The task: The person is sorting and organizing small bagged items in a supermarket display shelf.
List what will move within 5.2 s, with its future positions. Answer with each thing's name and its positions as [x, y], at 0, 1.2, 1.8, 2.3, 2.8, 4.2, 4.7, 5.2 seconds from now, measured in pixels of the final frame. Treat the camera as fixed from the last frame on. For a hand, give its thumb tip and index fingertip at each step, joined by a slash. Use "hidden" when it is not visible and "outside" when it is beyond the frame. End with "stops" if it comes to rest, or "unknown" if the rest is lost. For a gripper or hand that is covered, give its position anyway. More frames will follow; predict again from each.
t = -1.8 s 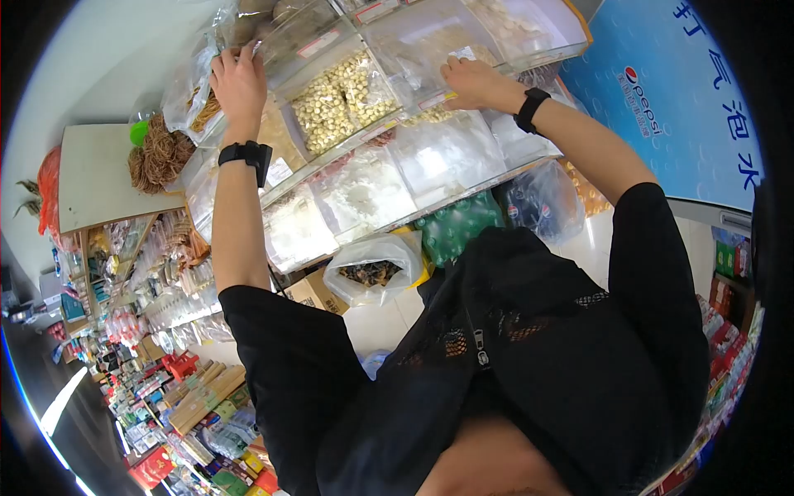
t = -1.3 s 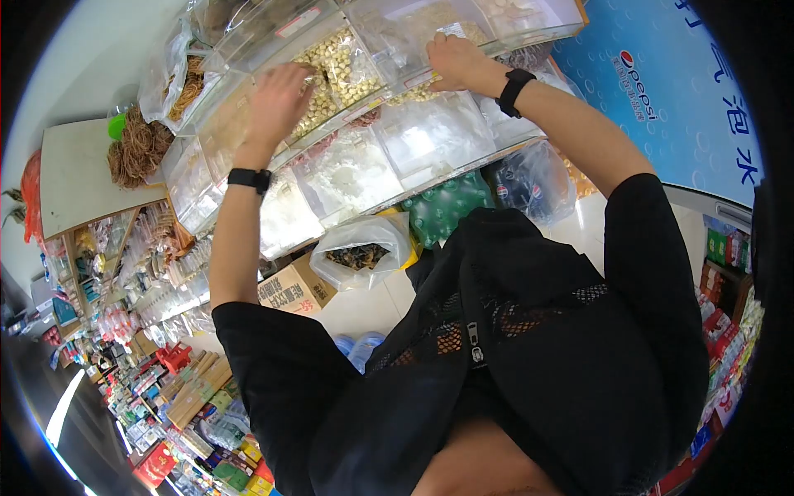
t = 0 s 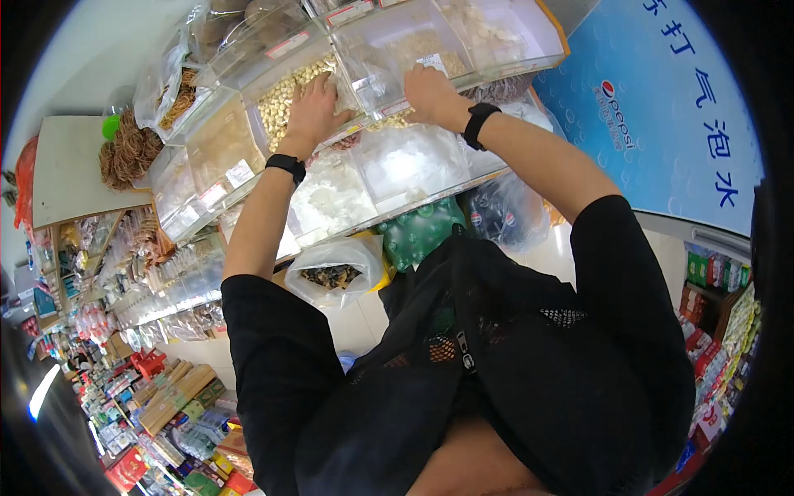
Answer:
partly filled clear bag of lotus seeds: [304, 99] [303, 98] [302, 120] [336, 175] [397, 191] [302, 362] [278, 298] [306, 231]
left hand: [351, 110]/[334, 88] [333, 88]/[319, 77] [289, 113]/[289, 122] [299, 173]/[306, 166] [410, 223]/[401, 189] [308, 368]/[302, 353] [280, 314]/[275, 296] [291, 253]/[293, 243]
right hand: [412, 118]/[419, 85] [413, 120]/[422, 85] [411, 113]/[422, 82] [362, 147]/[362, 139] [426, 182]/[422, 162] [320, 372]/[318, 345] [295, 302]/[303, 284] [322, 232]/[320, 220]

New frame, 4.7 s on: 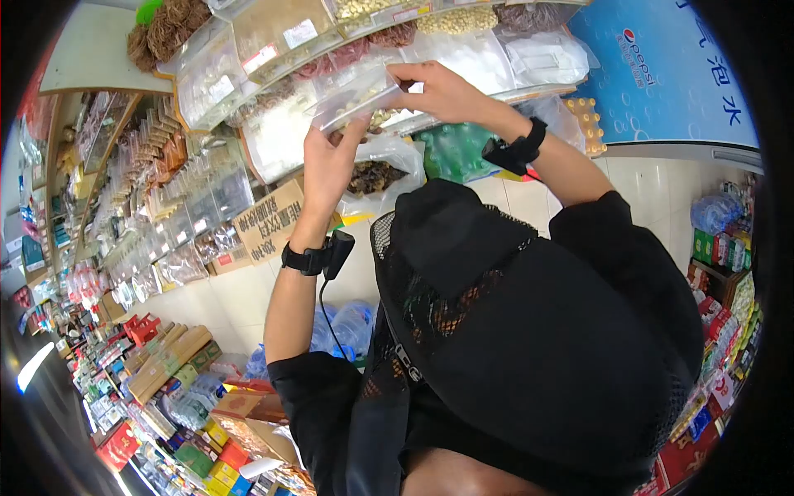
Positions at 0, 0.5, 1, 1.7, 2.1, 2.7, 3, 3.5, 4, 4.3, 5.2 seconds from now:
partly filled clear bag of lotus seeds: [362, 102] [397, 56] [426, 52] [464, 13] outside stops
clear bag of lotus seeds: hidden hidden hidden hidden hidden outside outside outside [281, 17] [251, 36] [242, 50]
clear bag of lotus seeds: hidden hidden hidden hidden hidden hidden hidden hidden [349, 1] [355, 8] [286, 10]
left hand: [367, 112]/[358, 99] [384, 58]/[382, 57] [412, 55]/[409, 60] [391, 65]/[390, 54] [380, 83]/[381, 63] [369, 76]/[370, 60] [370, 74]/[370, 59] [342, 46]/[340, 37] [280, 12]/[281, 18] [250, 34]/[235, 40] outside/[277, 8]
right hand: [387, 102]/[395, 89] [417, 49]/[411, 44] [447, 50]/[441, 39] outside outside outside outside outside [343, 4]/outside outside outside

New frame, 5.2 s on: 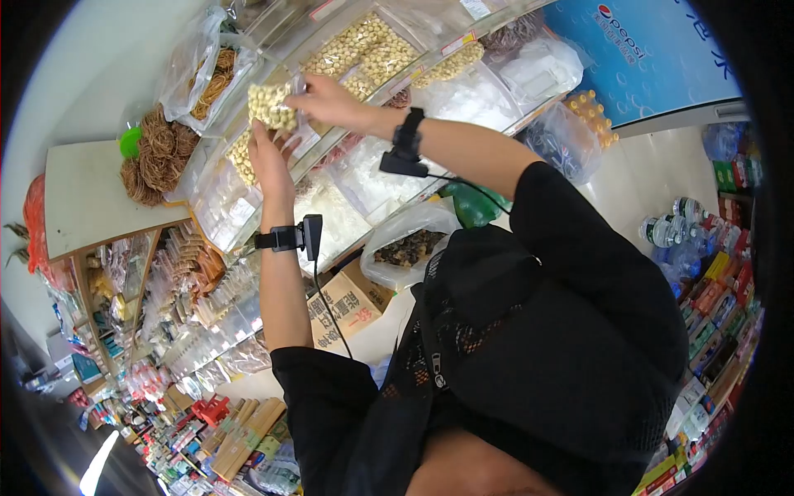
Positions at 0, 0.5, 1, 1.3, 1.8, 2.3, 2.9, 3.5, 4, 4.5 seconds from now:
clear bag of lotus seeds: [273, 107] [266, 124] [265, 124] [264, 126] [249, 138] [249, 138] [249, 138] [249, 138] [249, 138] hidden
clear bag of lotus seeds: hidden hidden hidden hidden hidden [346, 70] [347, 58] [266, 100] [247, 128] [241, 138]
clear bag of lotus seeds: hidden hidden hidden hidden hidden [351, 52] [351, 48] [231, 75] [262, 90] [267, 108]
left hand: [261, 119]/[267, 121] [283, 135]/[260, 122] [299, 147]/[282, 128] [303, 146]/[282, 129] [302, 147]/[281, 131] [302, 147]/[280, 130] [284, 159]/[267, 141] [282, 101]/[261, 99] [229, 121]/[224, 129] [283, 121]/[257, 98]
right hand: [283, 108]/[290, 102] [291, 134]/[290, 130] [353, 67]/[327, 43] [357, 76]/[332, 50] [363, 77]/[342, 54] [370, 74]/[351, 54] [364, 58]/[363, 33] [242, 70]/[243, 80] [259, 108]/[286, 82] [316, 76]/[318, 67]

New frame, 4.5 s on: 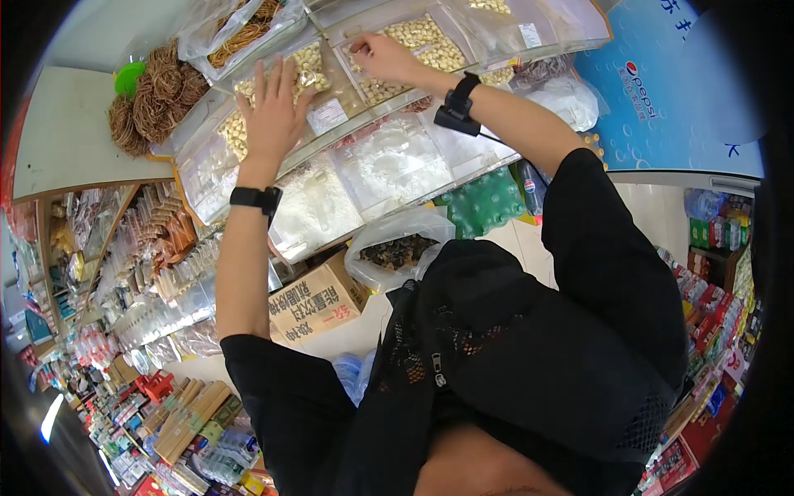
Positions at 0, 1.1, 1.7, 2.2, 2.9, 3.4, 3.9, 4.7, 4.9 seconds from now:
clear bag of lotus seeds: [372, 52] [380, 47] [435, 84] [395, 99] [361, 163] [373, 167] [372, 164] [362, 175] [363, 176]
clear bag of lotus seeds: [416, 33] [416, 33] [416, 33] [416, 33] [402, 43] [388, 49] [394, 43] [380, 41] [387, 40]
left hand: [315, 89]/[294, 56] [321, 95]/[304, 57] [371, 79]/[351, 60] [402, 86]/[386, 89] [366, 153]/[353, 147] [378, 159]/[368, 155] [376, 156]/[367, 150] [364, 167]/[356, 161] [365, 167]/[357, 161]
right hand: [361, 52]/[362, 44] [392, 43]/[392, 23] [447, 76]/[436, 56] [418, 45]/[415, 34] [414, 49]/[400, 23] [393, 56]/[377, 24] [392, 40]/[395, 31] [383, 44]/[376, 35] [395, 47]/[389, 31]

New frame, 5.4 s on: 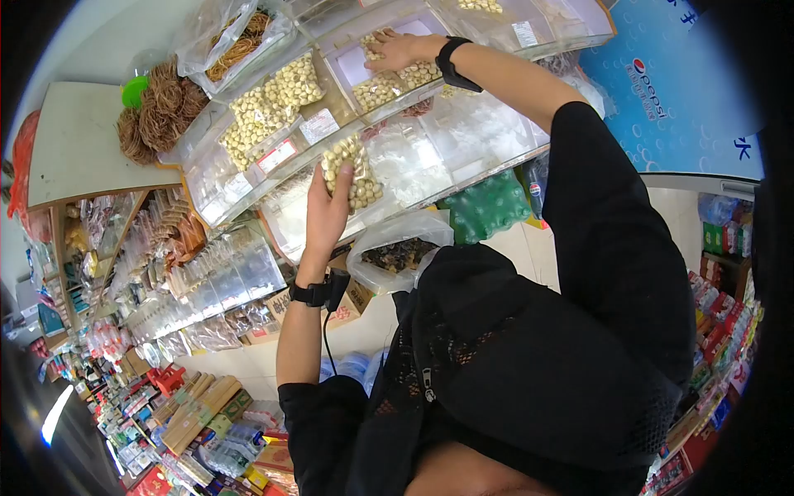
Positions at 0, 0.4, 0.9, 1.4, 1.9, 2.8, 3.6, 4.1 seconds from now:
clear bag of lotus seeds: [351, 172] [353, 143] [365, 122] [375, 86] [360, 65] [363, 76] [367, 82] [369, 93]
left hand: [346, 160]/[343, 153] [340, 131]/[337, 125] [326, 108]/[328, 107] [311, 111]/[312, 106] [319, 144]/[322, 135] [336, 160]/[342, 150] [326, 183]/[332, 173] [335, 175]/[342, 166]
right hand: [367, 65]/[368, 39] [352, 124]/[359, 120] [369, 105]/[377, 112] [381, 78]/[385, 85] [352, 57]/[356, 59] [383, 95]/[373, 79] [369, 100]/[358, 78] [339, 101]/[356, 90]

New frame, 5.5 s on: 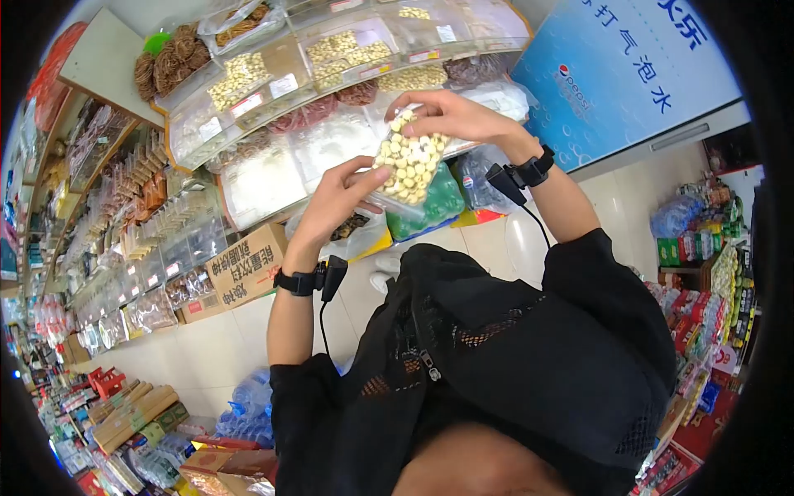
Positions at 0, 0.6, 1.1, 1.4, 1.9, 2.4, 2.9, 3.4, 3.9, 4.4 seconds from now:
clear bag of lotus seeds: [246, 69] [246, 69] [246, 69] [246, 69] [246, 69] [246, 69] [246, 69] [246, 69] [243, 73] [313, 50]
clear bag of lotus seeds: [408, 157] [399, 109] [356, 42] [342, 43] [334, 48] [334, 45] [333, 48] [329, 40] stops
left hand: [391, 164]/[391, 161] [408, 108]/[399, 120] [367, 42]/[363, 51] [357, 33]/[355, 38] [359, 32]/[359, 38] [356, 50]/[352, 43] [360, 44]/[366, 27] [295, 45]/[291, 44] [245, 73]/[217, 67] [316, 48]/[312, 37]
right hand: [403, 127]/[388, 113] [564, 74]/[547, 68] [580, 52]/[561, 46] [485, 5]/[470, 6] [388, 35]/[384, 31] [368, 55]/[368, 38] stops

